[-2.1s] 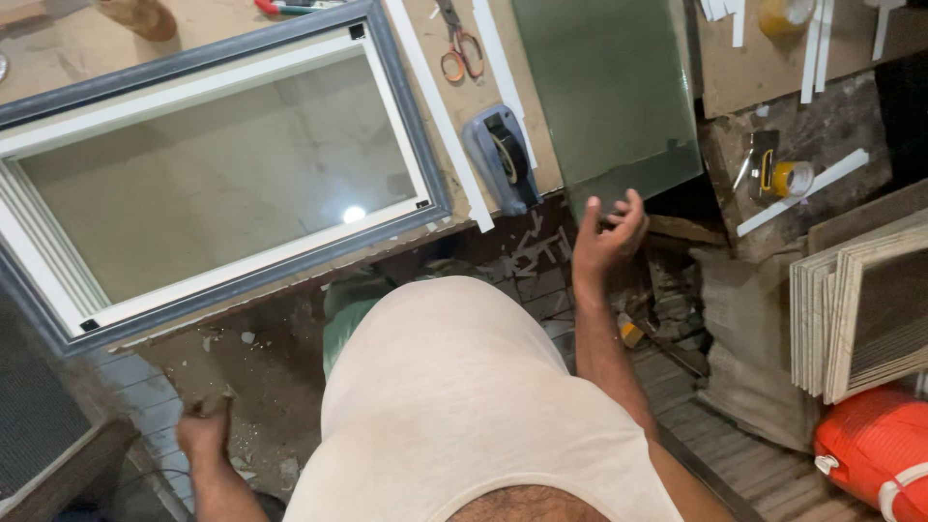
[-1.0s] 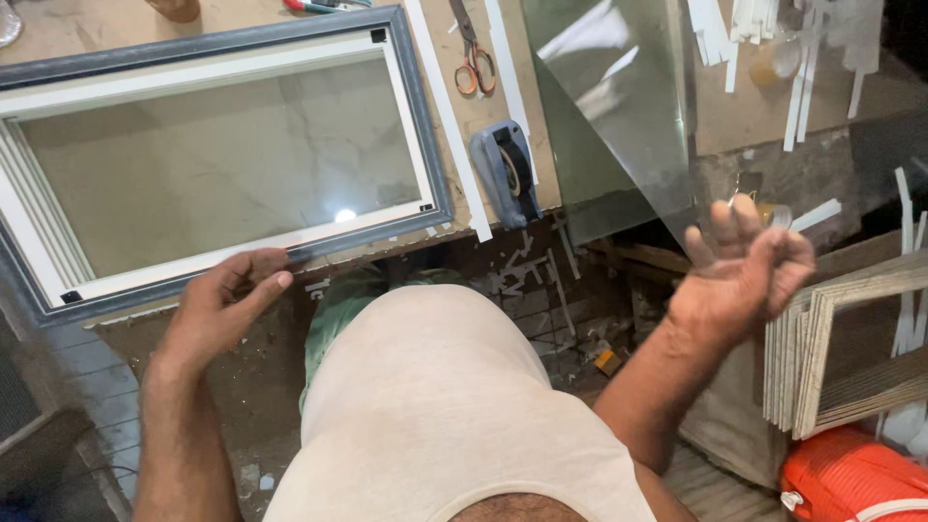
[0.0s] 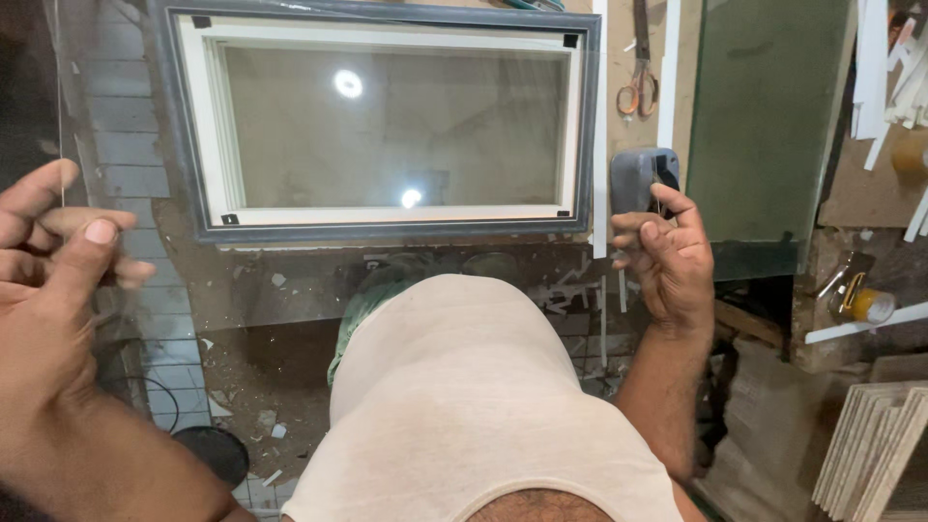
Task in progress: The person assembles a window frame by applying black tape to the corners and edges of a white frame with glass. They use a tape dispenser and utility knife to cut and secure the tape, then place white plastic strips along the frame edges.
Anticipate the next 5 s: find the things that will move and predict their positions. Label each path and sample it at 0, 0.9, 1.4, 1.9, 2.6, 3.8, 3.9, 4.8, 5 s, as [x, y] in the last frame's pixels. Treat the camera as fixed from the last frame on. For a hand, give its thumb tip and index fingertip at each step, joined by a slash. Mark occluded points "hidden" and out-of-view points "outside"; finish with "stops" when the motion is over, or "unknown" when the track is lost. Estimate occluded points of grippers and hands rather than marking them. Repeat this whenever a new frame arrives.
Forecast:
clear glass pane: [377, 174] [388, 123] stops
long white plastic strip: [600, 128] [600, 128] [600, 128] [600, 128] [602, 116] [396, 209] stops
left hand: [100, 220]/[65, 173] [217, 181]/[186, 138] [236, 179]/[184, 132] [209, 224]/[184, 195] [207, 223]/[178, 196] [244, 226]/[229, 217] [236, 229]/[225, 221] [227, 239]/[208, 219] [225, 239]/[206, 218]
right hand: [651, 222]/[658, 187] [568, 176]/[586, 144] [566, 171]/[585, 139] [571, 211]/[592, 192] [602, 222]/[614, 229] [565, 206]/[582, 199] [569, 205]/[587, 197] [567, 211]/[590, 199] [575, 209]/[592, 200]

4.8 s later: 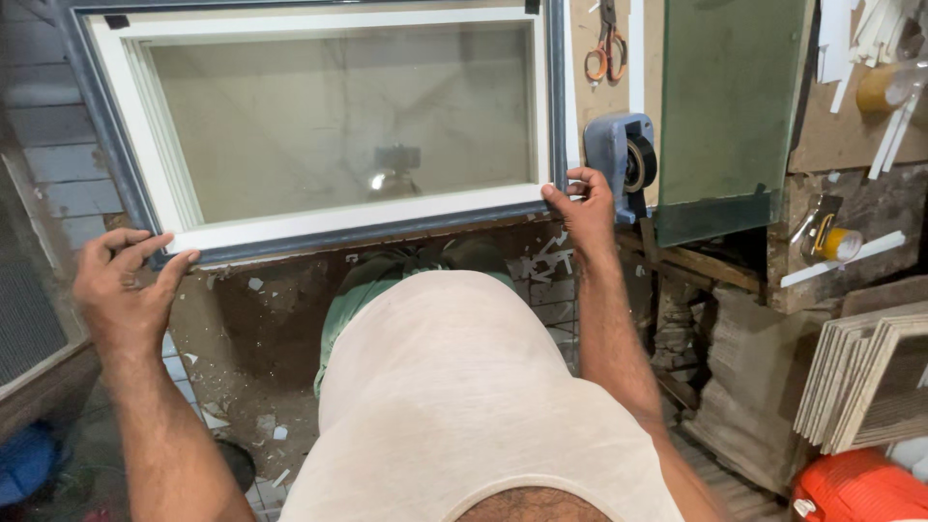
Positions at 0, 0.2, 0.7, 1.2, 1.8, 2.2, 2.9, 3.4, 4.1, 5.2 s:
long white plastic strip: [570, 90] [570, 90] [572, 96] [434, 63] [328, 52] [326, 18] [318, 17] stops
short white plastic strip: [637, 51] [637, 51] [637, 51] [637, 51] [637, 51] [637, 51] [636, 30] [638, 29] [706, 57] [540, 100]
left hand: [190, 262]/[166, 244] [188, 262]/[163, 244] [159, 244]/[118, 220] [431, 250]/[430, 203] [110, 65]/[93, 39] [86, 4]/outside [3, 77]/[32, 74] outside/[11, 174] [337, 161]/[330, 151] [536, 132]/[536, 104]
right hand: [545, 190]/[567, 174] [553, 186]/[569, 175] [577, 206]/[587, 208] [487, 251]/[495, 227] [541, 22]/[553, 4] outside [629, 87]/[653, 88] [625, 101]/[646, 102] [707, 63]/[720, 48] [541, 139]/[555, 125]

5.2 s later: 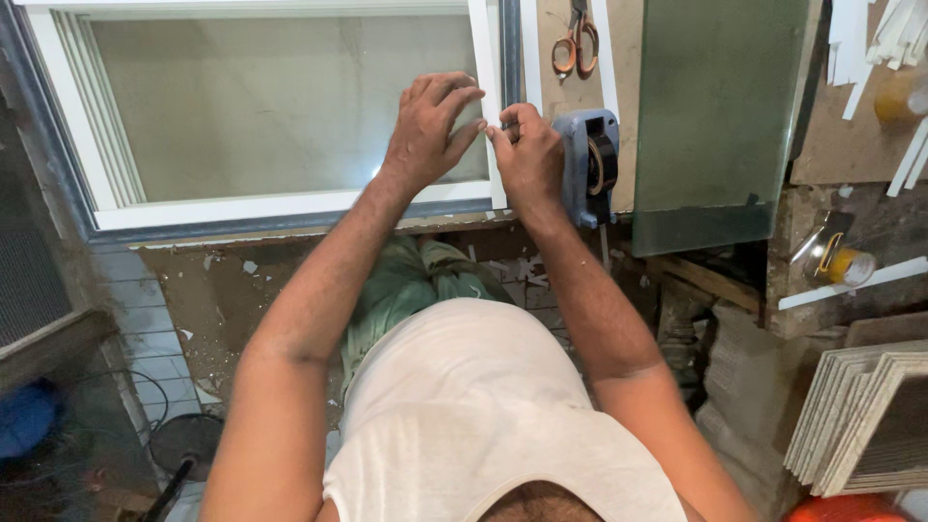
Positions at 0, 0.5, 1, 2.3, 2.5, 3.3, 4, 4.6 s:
piece of black tape: hidden hidden hidden [602, 236] [580, 248] [493, 191] stops
left hand: [479, 123]/[477, 93] [478, 126]/[483, 89] [481, 132]/[488, 94] [474, 156]/[486, 97] [472, 175]/[489, 94] [473, 190]/[486, 95] stops
right hand: [489, 131]/[505, 118] [492, 118]/[514, 105] [562, 158]/[576, 148] [597, 232]/[602, 227] [568, 247]/[569, 247] [495, 186]/[515, 177] [490, 217]/[524, 211] [594, 211]/[599, 211]

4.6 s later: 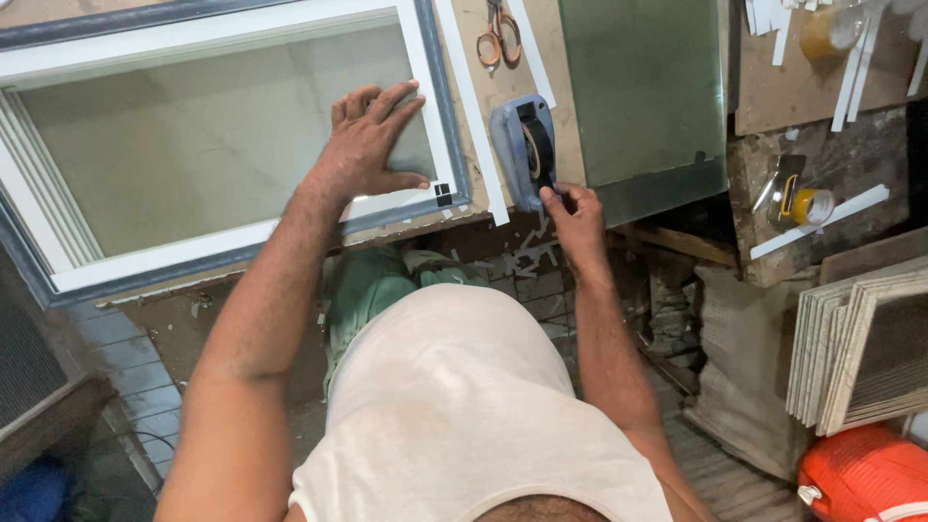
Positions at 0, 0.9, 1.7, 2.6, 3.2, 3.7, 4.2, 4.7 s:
short white plastic strip: [529, 41] [529, 41] [529, 41] [529, 41] [529, 41] [542, 39] [587, 48] [516, 116]
piece of black tape: hidden [557, 223] [439, 76] outside outside outside outside outside
left hand: [422, 195]/[419, 101] [426, 181]/[421, 102] [431, 88]/[426, 82] [406, 33]/[367, 1] [404, 37]/outside [401, 41]/outside [403, 39]/outside [500, 115]/[501, 93]
right hand: [545, 193]/[551, 192] [544, 226]/[554, 227] [418, 119]/[454, 37] outside outside [535, 72]/[554, 67] [562, 78]/[575, 73] [548, 173]/[558, 153]

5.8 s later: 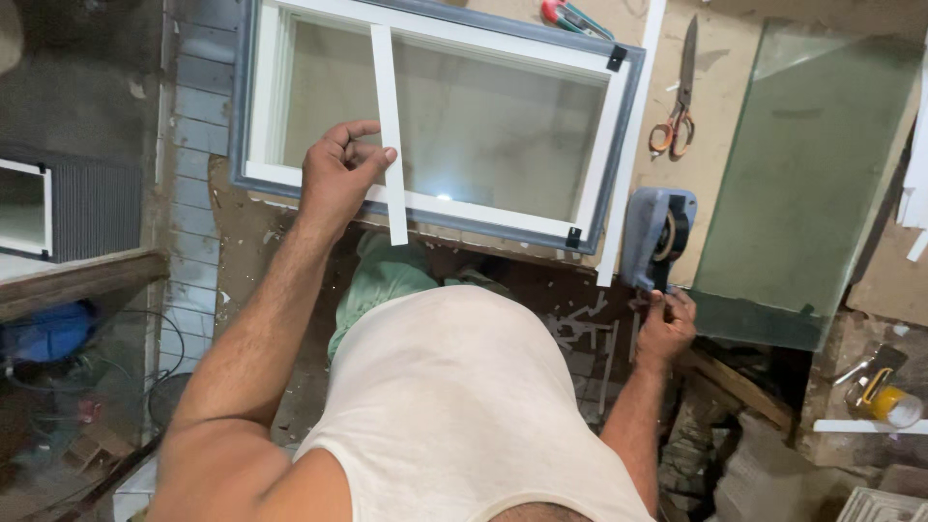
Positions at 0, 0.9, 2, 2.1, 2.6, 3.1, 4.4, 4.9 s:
short white plastic strip: [390, 135] [206, 42] [227, 44] [226, 43] [232, 56] [238, 61] [255, 81] [255, 81]
piece of black tape: [661, 290] [472, 331] [290, 187] [289, 190] [281, 180] [262, 173] [256, 178] [256, 178]
left hand: [390, 153]/[378, 130] [251, 112]/[246, 73] [250, 149]/[251, 76] [249, 149]/[249, 76] [249, 152]/[251, 78] [248, 149]/[249, 78] [256, 213]/[290, 218] [312, 234]/[333, 245]
right hand: [656, 288]/[657, 293] [447, 305]/[460, 316] [264, 173]/[286, 165] [265, 176]/[286, 170] [253, 168]/[276, 168] [227, 153]/[241, 149] [665, 270]/[661, 270] [655, 294]/[653, 297]

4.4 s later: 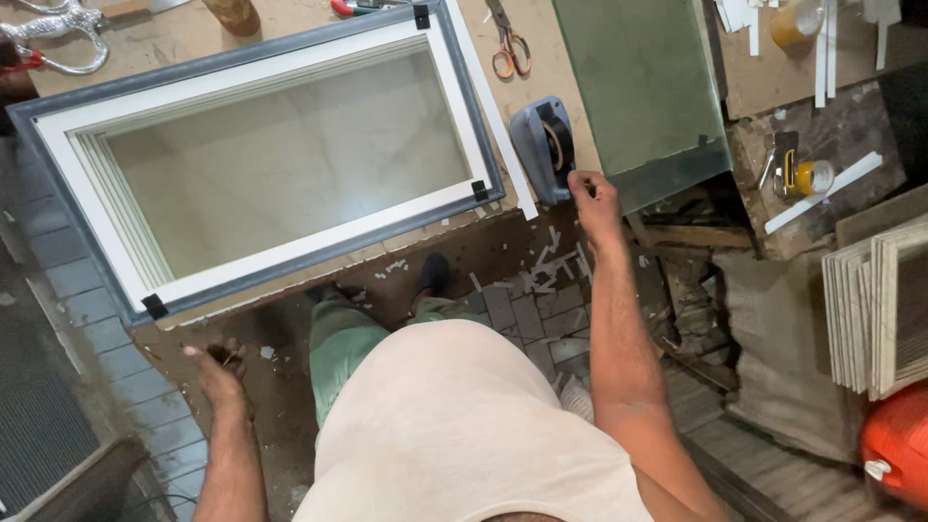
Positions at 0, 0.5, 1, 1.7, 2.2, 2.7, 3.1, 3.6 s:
short white plastic strip: [96, 215] [96, 215] [96, 215] [96, 215] [54, 173] [83, 149] [75, 148] [60, 143]
piece of black tape: hidden [578, 194] [529, 208] [114, 175] [41, 113] [37, 116] [43, 120] [30, 116]
left hand: [179, 338]/[219, 325] [247, 325]/[276, 325] [350, 290]/[344, 277] [100, 181]/[111, 180] [95, 161]/[26, 140] [157, 159]/[72, 129] [157, 165]/[71, 131] [133, 158]/[78, 132]
right hand: [570, 172]/[569, 175] [577, 198]/[577, 201] [515, 220]/[521, 217] [91, 215]/[68, 116] [24, 107]/[38, 105] [28, 105]/[24, 98] [43, 119]/outside [35, 154]/[40, 113]

